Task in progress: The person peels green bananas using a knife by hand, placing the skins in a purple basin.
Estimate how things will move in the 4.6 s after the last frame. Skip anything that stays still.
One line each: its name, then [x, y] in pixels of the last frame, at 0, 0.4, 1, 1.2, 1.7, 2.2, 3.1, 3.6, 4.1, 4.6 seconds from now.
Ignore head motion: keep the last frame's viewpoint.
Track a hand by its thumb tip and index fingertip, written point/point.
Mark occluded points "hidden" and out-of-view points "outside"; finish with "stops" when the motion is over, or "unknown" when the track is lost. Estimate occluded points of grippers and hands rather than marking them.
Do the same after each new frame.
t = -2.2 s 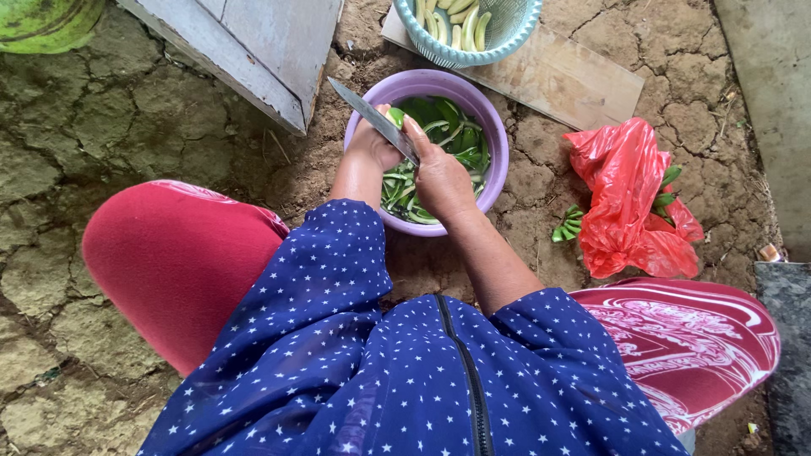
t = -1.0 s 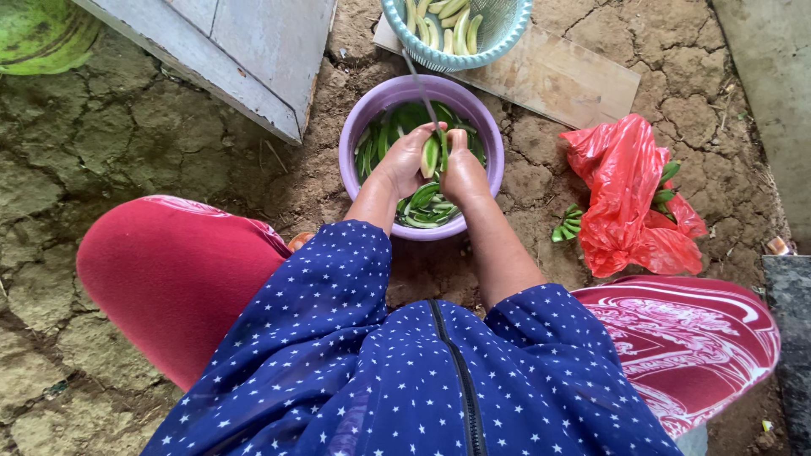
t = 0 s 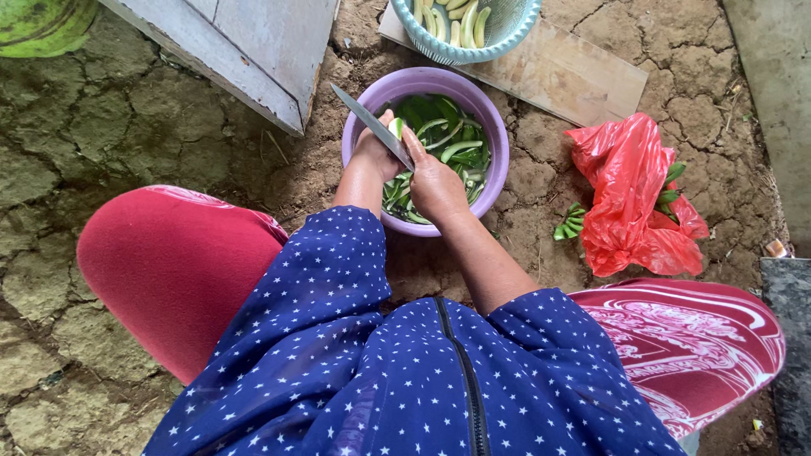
green-handled knife: [399, 151] [415, 143] [429, 137] [433, 136] [454, 149] [390, 155] [420, 142] [455, 154] [482, 166] [453, 196]
small green banana: [395, 130] [418, 142] [428, 145] [432, 149] [421, 148] [391, 126] [416, 153] [408, 145] outside hidden
left hand: [387, 110]/[404, 118] [416, 115]/[422, 130] [426, 124]/[435, 119] [434, 126]/[442, 114] [417, 132]/[441, 123] [381, 114]/[397, 118] [407, 131]/[425, 132] [411, 139]/[425, 139] outside/[437, 6] [427, 198]/[418, 168]
right hand: [427, 176]/[404, 125] [437, 172]/[429, 125] [449, 164]/[441, 123] [446, 164]/[444, 123] [447, 165]/[449, 142] [413, 176]/[397, 132] [446, 165]/[442, 128] [443, 164]/[440, 166] [470, 175]/[465, 170] [440, 197]/[435, 202]

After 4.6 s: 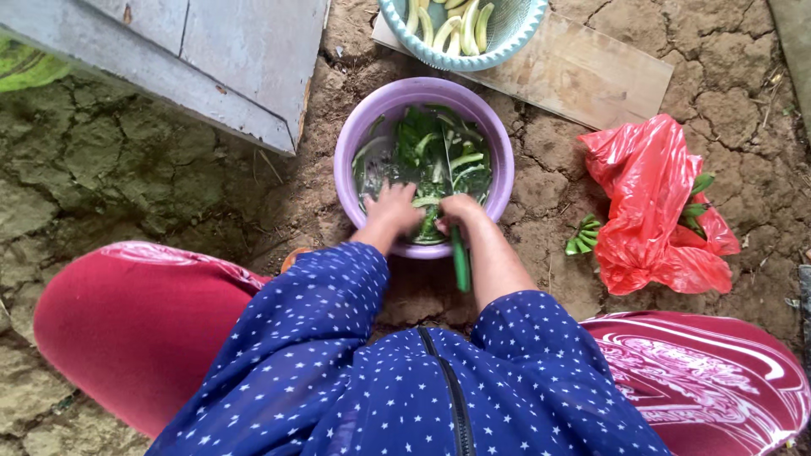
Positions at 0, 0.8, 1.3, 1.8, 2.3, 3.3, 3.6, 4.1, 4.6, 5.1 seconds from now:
green-handled knife: [452, 206] [451, 183] [460, 165] [470, 170] [437, 163] [419, 154] [422, 155] [433, 158] [396, 157] [407, 152]
small green banana: hidden [417, 144] [429, 165] [411, 164] [395, 163] [389, 134] [391, 135] [398, 130] [371, 117] [390, 122]
left hand: [422, 214]/[412, 182] [396, 143]/[404, 137] [424, 165]/[419, 145] [384, 177]/[388, 161] [400, 168]/[387, 141] [398, 128]/[379, 132] [399, 128]/[382, 133] [397, 123]/[394, 128] [377, 119]/[345, 101] [390, 131]/[373, 100]
right hand: [439, 208]/[435, 213] [442, 197]/[454, 191] [446, 168]/[448, 158] [457, 179]/[461, 160] [438, 185]/[440, 149] [421, 175]/[422, 131] [422, 174]/[424, 128] [435, 176]/[441, 148] [412, 184]/[396, 134] [422, 183]/[409, 129]

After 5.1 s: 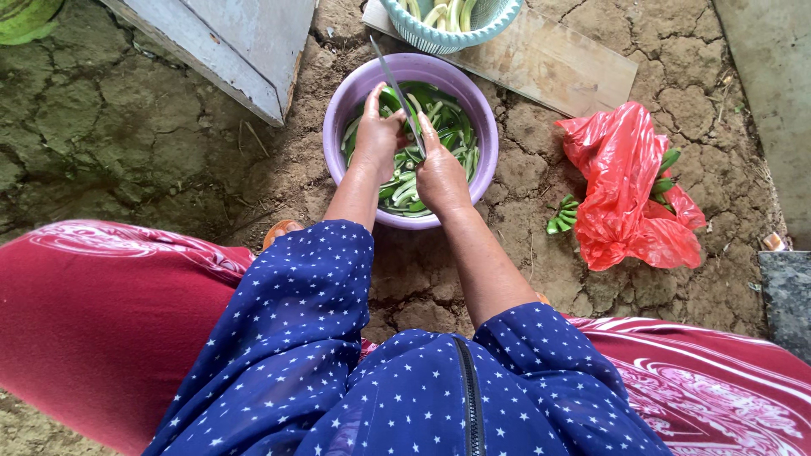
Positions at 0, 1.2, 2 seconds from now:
green-handled knife: [417, 136] [436, 153] [402, 141]
small green banana: [395, 105] [410, 139] [402, 130]
left hand: [400, 114]/[382, 80] [410, 143]/[422, 115] [385, 123]/[398, 119]
right hand: [431, 168]/[421, 112] [428, 171]/[427, 153] [423, 168]/[415, 114]

